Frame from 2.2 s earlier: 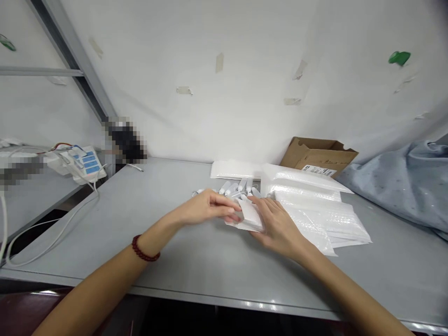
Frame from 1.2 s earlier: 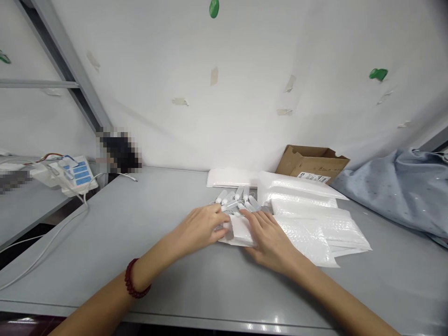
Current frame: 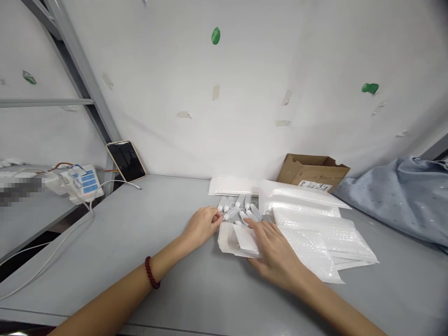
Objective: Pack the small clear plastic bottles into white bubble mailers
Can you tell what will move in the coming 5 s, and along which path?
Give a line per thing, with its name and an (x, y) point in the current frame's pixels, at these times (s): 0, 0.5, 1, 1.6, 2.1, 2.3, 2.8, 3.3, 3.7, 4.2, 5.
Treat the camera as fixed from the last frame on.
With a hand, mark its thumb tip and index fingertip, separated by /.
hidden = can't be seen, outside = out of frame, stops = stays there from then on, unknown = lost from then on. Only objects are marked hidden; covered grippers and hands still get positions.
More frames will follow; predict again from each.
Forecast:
white bubble mailer: (281, 249) (280, 250) (279, 250) (280, 252) (269, 252) (246, 256) (244, 266) (248, 266) (250, 267) (250, 269) (251, 271)
small clear plastic bottle: (230, 214) (227, 208) (219, 232) hidden hidden hidden hidden hidden hidden hidden hidden
left hand: (220, 218)/(221, 223) (220, 217)/(219, 222) (208, 232)/(206, 237) (232, 255)/(224, 259) (225, 234)/(218, 240) (206, 240)/(202, 245) (200, 246)/(197, 247) (206, 240)/(202, 240) (218, 239)/(209, 247) (218, 245)/(211, 248) (227, 242)/(209, 237)
right hand: (253, 249)/(242, 222) (253, 247)/(243, 222) (252, 246)/(245, 217) (250, 253)/(240, 219) (236, 262)/(241, 218) (222, 304)/(223, 241) (215, 313)/(206, 268) (213, 313)/(208, 261) (212, 321)/(208, 258) (213, 305)/(202, 271) (222, 288)/(206, 274)

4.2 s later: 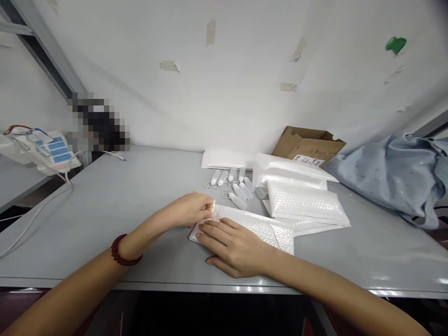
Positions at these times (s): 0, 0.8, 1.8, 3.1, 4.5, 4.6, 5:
white bubble mailer: (244, 233) (244, 235) (254, 233) (307, 193) (311, 192) stops
white bubble mailer: (228, 159) (228, 159) (228, 159) (228, 159) (233, 152) (233, 146) (228, 195)
left hand: (212, 214)/(204, 217) (220, 211)/(202, 207) (194, 212)/(207, 202) (274, 209)/(279, 205) (210, 148)/(213, 153) (204, 140)/(207, 142) (197, 177)/(198, 177)
right hand: (207, 263)/(196, 236) (215, 250)/(200, 238) (216, 248)/(205, 239) (301, 184)/(302, 189) (256, 207)/(255, 215) (260, 205)/(256, 210) (237, 243)/(228, 229)

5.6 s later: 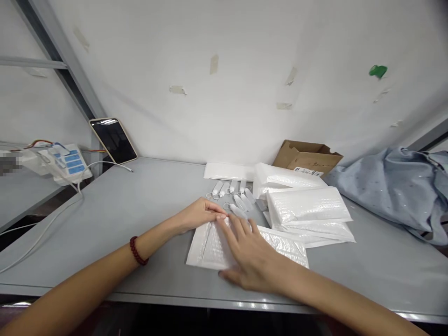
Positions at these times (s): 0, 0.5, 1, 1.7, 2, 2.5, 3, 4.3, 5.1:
white bubble mailer: (246, 248) (255, 241) (260, 258) (262, 257) (260, 256) (263, 257) stops
small clear plastic bottle: (238, 211) (238, 211) (238, 211) (220, 198) (213, 226) hidden hidden hidden hidden
left hand: (227, 217)/(231, 217) (228, 231)/(232, 222) (219, 195)/(215, 195) (211, 201)/(211, 204) (204, 229)/(205, 233) (229, 195)/(232, 196) (229, 207)/(237, 208) (228, 240)/(228, 246) (249, 201)/(253, 199)
right hand: (221, 274)/(218, 219) (231, 248)/(230, 203) (231, 265)/(221, 226) (233, 264)/(226, 218) (232, 259)/(226, 214) (234, 256)/(228, 214) (234, 258)/(225, 220) (235, 255)/(227, 214) (234, 256)/(226, 221)

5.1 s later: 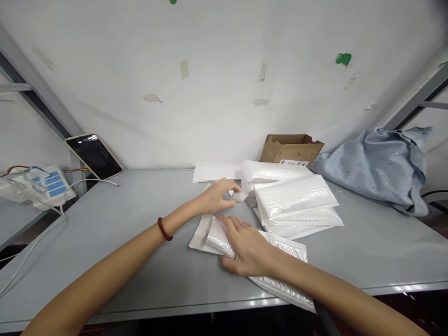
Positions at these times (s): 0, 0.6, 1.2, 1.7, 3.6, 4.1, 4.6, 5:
white bubble mailer: (253, 256) (254, 255) (261, 262) (257, 259) (238, 282) (242, 278) (300, 177) (291, 181)
small clear plastic bottle: (237, 196) (208, 223) hidden hidden hidden hidden hidden hidden
left hand: (235, 201)/(240, 197) (207, 230)/(212, 228) (211, 241)/(214, 251) (220, 254)/(209, 259) (209, 216)/(219, 220) (217, 215)/(220, 221) (263, 178)/(262, 185) (253, 173)/(248, 191)
right hand: (225, 258)/(215, 223) (225, 256)/(216, 219) (226, 263)/(216, 223) (220, 271)/(214, 218) (221, 218)/(221, 217) (219, 220)/(222, 226) (215, 236)/(214, 242) (214, 237)/(214, 243)

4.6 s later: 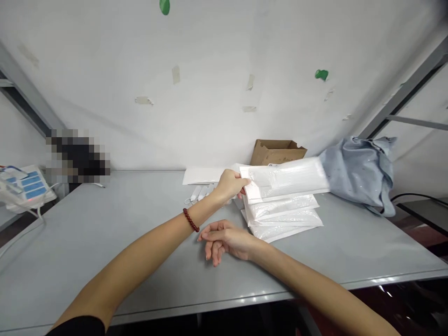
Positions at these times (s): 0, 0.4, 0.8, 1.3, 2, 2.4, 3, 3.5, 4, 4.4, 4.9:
white bubble mailer: (207, 175) (207, 175) (213, 174) (214, 171) (198, 248) (232, 238) (236, 237) (238, 237) (225, 253) stops
small clear plastic bottle: (218, 190) (218, 190) (218, 190) (218, 190) (218, 190) (218, 190) (218, 190) (220, 195) (216, 196) (203, 206) (198, 210)
left hand: (250, 180)/(248, 187) (241, 176)/(236, 193) (202, 181)/(206, 175) (199, 174)/(202, 174) (180, 220)/(185, 220) (200, 219)/(210, 210) (202, 211)/(202, 213) (225, 204)/(231, 192) (215, 200)/(220, 199) (205, 210)/(210, 205) (202, 213)/(207, 207)
right hand: (202, 236)/(201, 242) (201, 237)/(201, 244) (198, 242)/(197, 247) (197, 241)/(197, 249) (165, 306)/(168, 266) (207, 250)/(208, 210) (215, 243)/(214, 226) (206, 248)/(212, 225) (224, 208)/(225, 208) (223, 202)/(223, 209) (220, 209)/(218, 216)

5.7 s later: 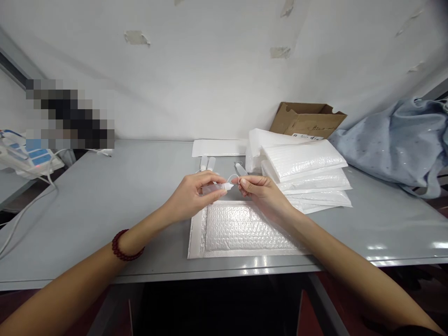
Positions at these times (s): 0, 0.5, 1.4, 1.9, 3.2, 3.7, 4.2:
small clear plastic bottle: (218, 188) (218, 186) (218, 186) (218, 185) (219, 185) (203, 165) (212, 181)
left hand: (226, 191)/(228, 186) (226, 191)/(227, 185) (227, 190)/(228, 184) (227, 188)/(230, 182) (225, 190)/(230, 182) (207, 166)/(208, 162) (220, 184)/(215, 179)
right hand: (239, 178)/(228, 183) (239, 178)/(234, 181) (239, 179)/(234, 181) (238, 180)/(233, 184) (236, 185)/(233, 183) (219, 220)/(220, 173) (233, 272)/(209, 213)

